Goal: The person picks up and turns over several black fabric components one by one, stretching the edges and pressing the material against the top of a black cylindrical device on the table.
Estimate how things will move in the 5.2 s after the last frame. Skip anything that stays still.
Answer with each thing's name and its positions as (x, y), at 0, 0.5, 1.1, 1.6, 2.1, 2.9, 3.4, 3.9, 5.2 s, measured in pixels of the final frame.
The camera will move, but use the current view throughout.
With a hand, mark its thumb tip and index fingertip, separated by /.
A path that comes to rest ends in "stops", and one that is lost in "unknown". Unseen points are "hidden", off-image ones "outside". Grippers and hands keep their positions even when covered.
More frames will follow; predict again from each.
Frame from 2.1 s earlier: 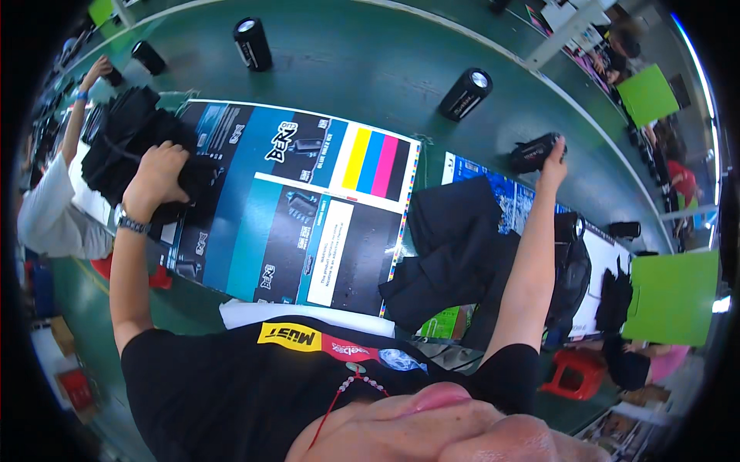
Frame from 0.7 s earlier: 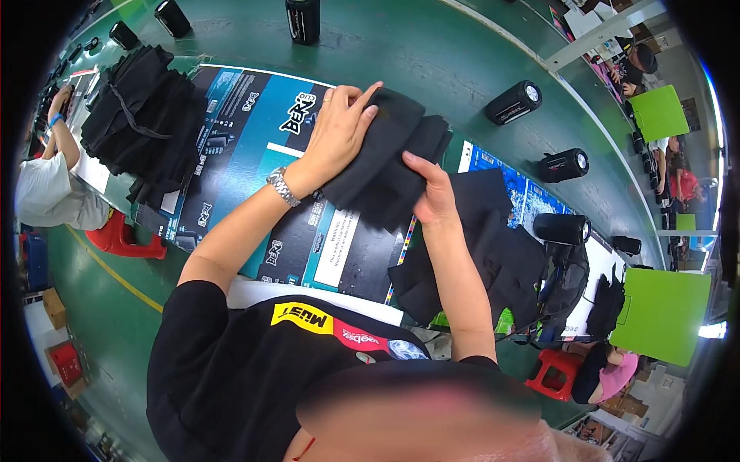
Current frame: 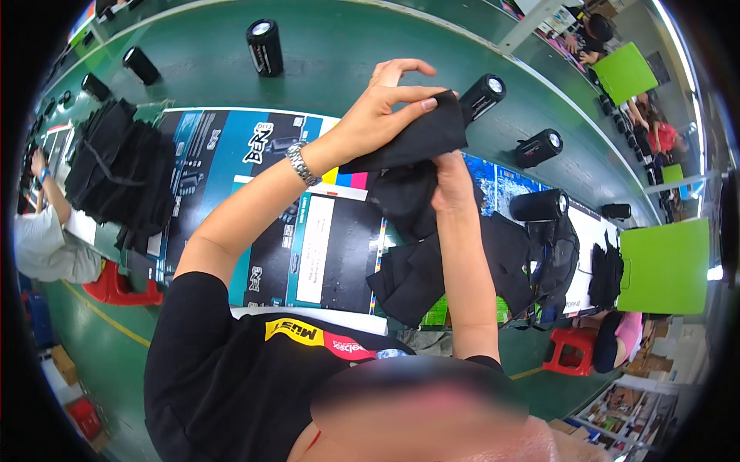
bunch of black fabric pieces: (407, 196) (509, 146) (523, 151) (539, 99) (478, 112) (481, 151) (489, 169) (502, 150) (506, 133)
black cylindrical speaker: (482, 97) (482, 97) (482, 97) (482, 97) (482, 97) (468, 122) (487, 128) (485, 96) (478, 125)
black fabric piece: (414, 136) (479, 132) (483, 145) (501, 101) (456, 98) (454, 98) hidden hidden hidden
left hand: (431, 108)/(444, 96) (482, 106)/(488, 107) (495, 120)/(493, 131) (502, 79)/(500, 82) (444, 85)/(444, 90) (462, 100)/(460, 97) (470, 76)/(476, 92) (476, 62)/(509, 81) (511, 107)/(507, 100)
right hand: (429, 134)/(424, 116) (481, 145)/(484, 130) (504, 147)/(504, 141) (529, 100)/(533, 102) (473, 99)/(475, 106) (487, 120)/(486, 126) (487, 125)/(488, 131) (494, 127)/(492, 128) (497, 112)/(502, 106)

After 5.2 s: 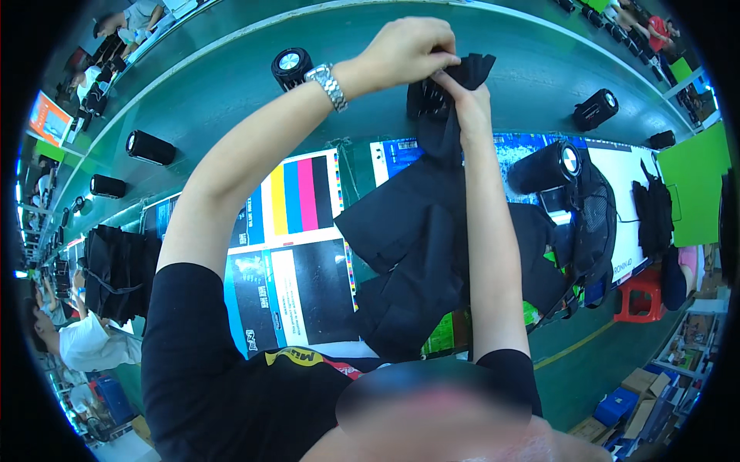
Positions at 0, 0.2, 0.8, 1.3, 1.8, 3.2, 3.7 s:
bunch of black fabric pieces: (460, 92) (455, 91) (476, 40) (494, 69) (517, 80) (375, 205) (442, 58)
black cylindrical speaker: (429, 95) (424, 90) (449, 82) (461, 87) (483, 88) (536, 127) (536, 127)
black fabric piece: hidden (424, 40) (454, 46) hidden hidden hidden hidden
black fabric piece: hidden hidden hidden hidden hidden (322, 184) (398, 73)
left hand: (450, 58)/(442, 51) (437, 61)/(434, 54) (433, 31)/(463, 52) (431, 55)/(457, 73) (450, 61)/(466, 77) (314, 155)/(330, 137) (378, 61)/(379, 57)
right hand: (434, 73)/(442, 62) (432, 82)/(443, 68) (471, 41)/(469, 44) (484, 68)/(487, 75) (500, 76)/(503, 85) (357, 186)/(350, 178) (430, 56)/(438, 53)

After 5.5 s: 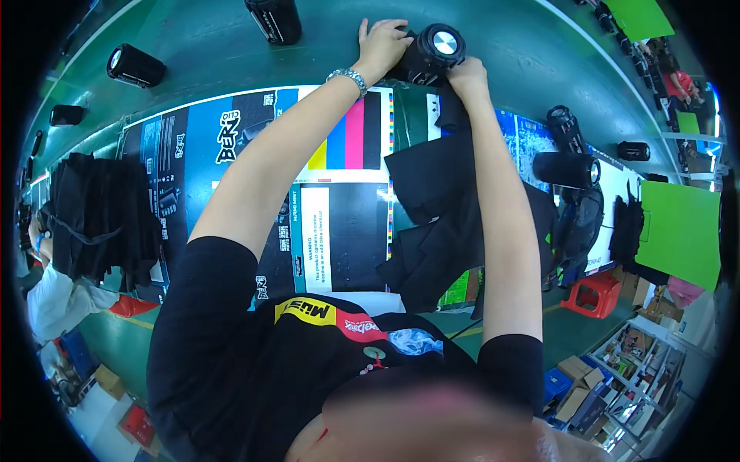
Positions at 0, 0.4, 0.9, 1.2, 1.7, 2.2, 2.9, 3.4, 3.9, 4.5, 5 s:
bunch of black fabric pieces: (452, 110) (457, 73) (487, 48) (470, 47) (482, 52) (506, 61) (500, 30) (556, 75) (535, 78) (494, 113) (432, 115)
black cylindrical speaker: (430, 54) (437, 54) (436, 39) (435, 45) (448, 48) (461, 35) (476, 37) (550, 70) stops
black fabric piece: (407, 42) (427, 28) (463, 5) (447, 11) (489, 16) (481, 9) hidden hidden hidden hidden hidden
left hand: (408, 33)/(408, 33) (455, 15)/(455, 8) outside (447, 7)/(441, 6) (488, 23)/(470, 15) (483, 5)/outside outside/(470, 18) (446, 5)/(445, 12) (404, 76)/(412, 72) (438, 88)/(441, 79) (376, 91)/(376, 86)
right hand: (444, 60)/(454, 61) (454, 43)/(460, 47) (450, 42)/(475, 25) (437, 38)/(464, 23) (458, 33)/(470, 32) (488, 51)/(497, 49) (490, 17)/(489, 20) (551, 83)/(568, 75) (531, 78)/(542, 64) (541, 71)/(518, 60) (412, 108)/(413, 92)

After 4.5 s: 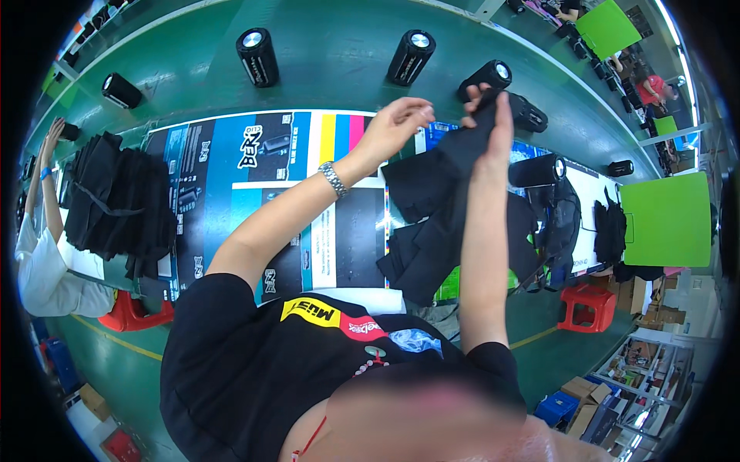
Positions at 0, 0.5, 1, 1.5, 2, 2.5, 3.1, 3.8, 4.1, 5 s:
bunch of black fabric pieces: (472, 133) (423, 136) (427, 140) (478, 110) (477, 62) (457, 74) (452, 114) (468, 122) (492, 127) (497, 108)
black cylindrical speaker: (410, 58) (410, 58) (410, 58) (410, 58) (410, 58) (410, 58) (446, 88) (469, 97) (484, 69) (490, 97)
black fabric piece: hidden (386, 129) (382, 148) (430, 102) (440, 56) (423, 75) (418, 68) hidden hidden (487, 75)
left hand: (427, 112)/(429, 107) (380, 116)/(380, 114) (384, 123)/(395, 126) (426, 94)/(432, 90) (422, 35)/(428, 37) (422, 43)/(416, 60) (428, 71)/(426, 67) (454, 48)/(474, 78) (420, 24)/(464, 34) (490, 71)/(483, 68)
right hand: (505, 95)/(487, 89) (408, 130)/(408, 119) (413, 132)/(416, 115) (465, 97)/(465, 94) (466, 47)/(469, 50) (447, 67)/(458, 72) (451, 92)/(456, 96) (466, 99)/(470, 104) (502, 86)/(482, 78) (484, 89)/(491, 84)

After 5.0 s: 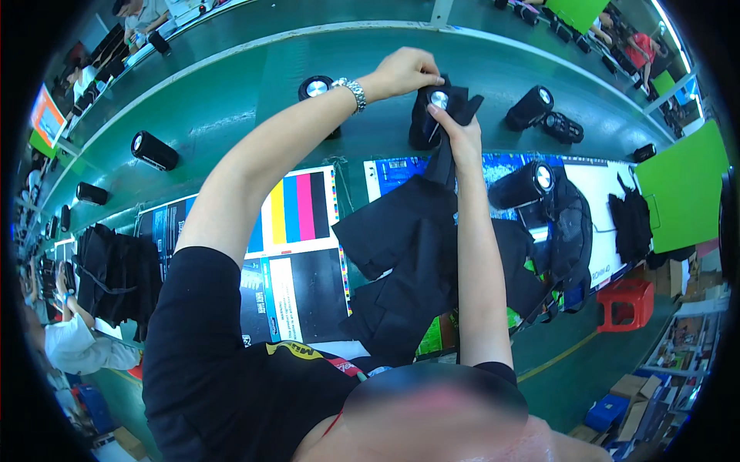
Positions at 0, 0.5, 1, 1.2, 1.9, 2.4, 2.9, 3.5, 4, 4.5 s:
bunch of black fabric pieces: (458, 125) (449, 122) (474, 125) (480, 113) (483, 109) (451, 153) (380, 224) (441, 168) (473, 88) (413, 117)
black cylindrical speaker: (429, 118) (422, 116) (437, 113) (437, 113) (462, 107) (496, 116) stops
black fabric piece: (446, 89) (434, 78) (449, 83) (449, 77) hidden hidden hidden hidden hidden hidden
black fabric piece: hidden hidden hidden hidden hidden hidden (350, 166) (404, 174) (435, 86) (376, 110)
left hand: (443, 83)/(437, 82) (438, 81)/(428, 79) (455, 90)/(449, 80) (426, 43)/(431, 47) (432, 84)/(450, 100) (393, 136)/(399, 130) (343, 163)/(351, 161) (373, 151)/(388, 162) (417, 75)/(413, 75) (358, 98)/(358, 111)
right hand: (436, 108)/(446, 99) (425, 110)/(431, 106) (459, 116)/(463, 111) (480, 98)/(482, 95) (478, 97)/(477, 106) (492, 102)/(459, 99) (382, 178)/(373, 168) (435, 148)/(424, 133) (459, 80)/(460, 79) (395, 106)/(398, 117)

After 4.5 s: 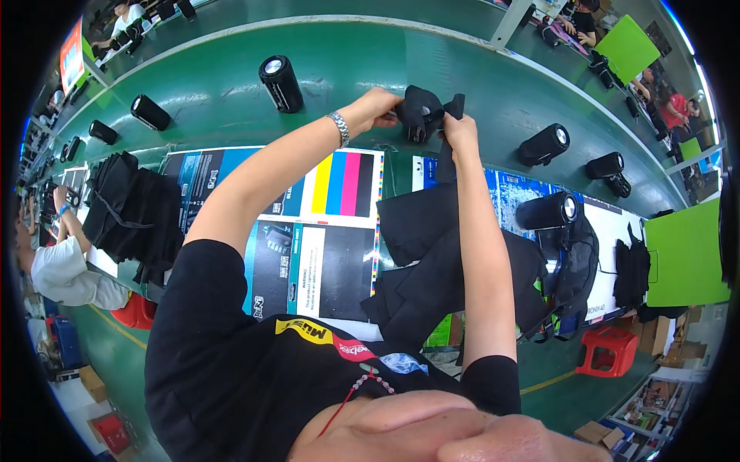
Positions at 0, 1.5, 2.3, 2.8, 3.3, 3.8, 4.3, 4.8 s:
bunch of black fabric pieces: (452, 121) (482, 137) (499, 149) (509, 128) (467, 142) (493, 137) (490, 131) (519, 159)
black cylindrical speaker: (419, 127) (463, 115) (488, 126) (462, 98) (449, 120) (469, 127) (467, 119) (488, 126)
black fabric piece: (419, 107) hidden hidden hidden (446, 97) (470, 103) (489, 91) (513, 111)
left hand: (405, 92)/(402, 105) (462, 67)/(476, 95) (474, 91)/(490, 122) (403, 62)/(455, 74) (436, 92)/(443, 93) (471, 103)/(465, 107) (497, 96)/(486, 90) (515, 101)/(507, 97)
right hand: (438, 108)/(438, 119) (458, 124)/(473, 123) (477, 142)/(491, 140) (471, 119)/(496, 110) (445, 120)/(462, 89) (472, 120)/(484, 116) (473, 111)/(480, 114) (508, 138)/(511, 137)

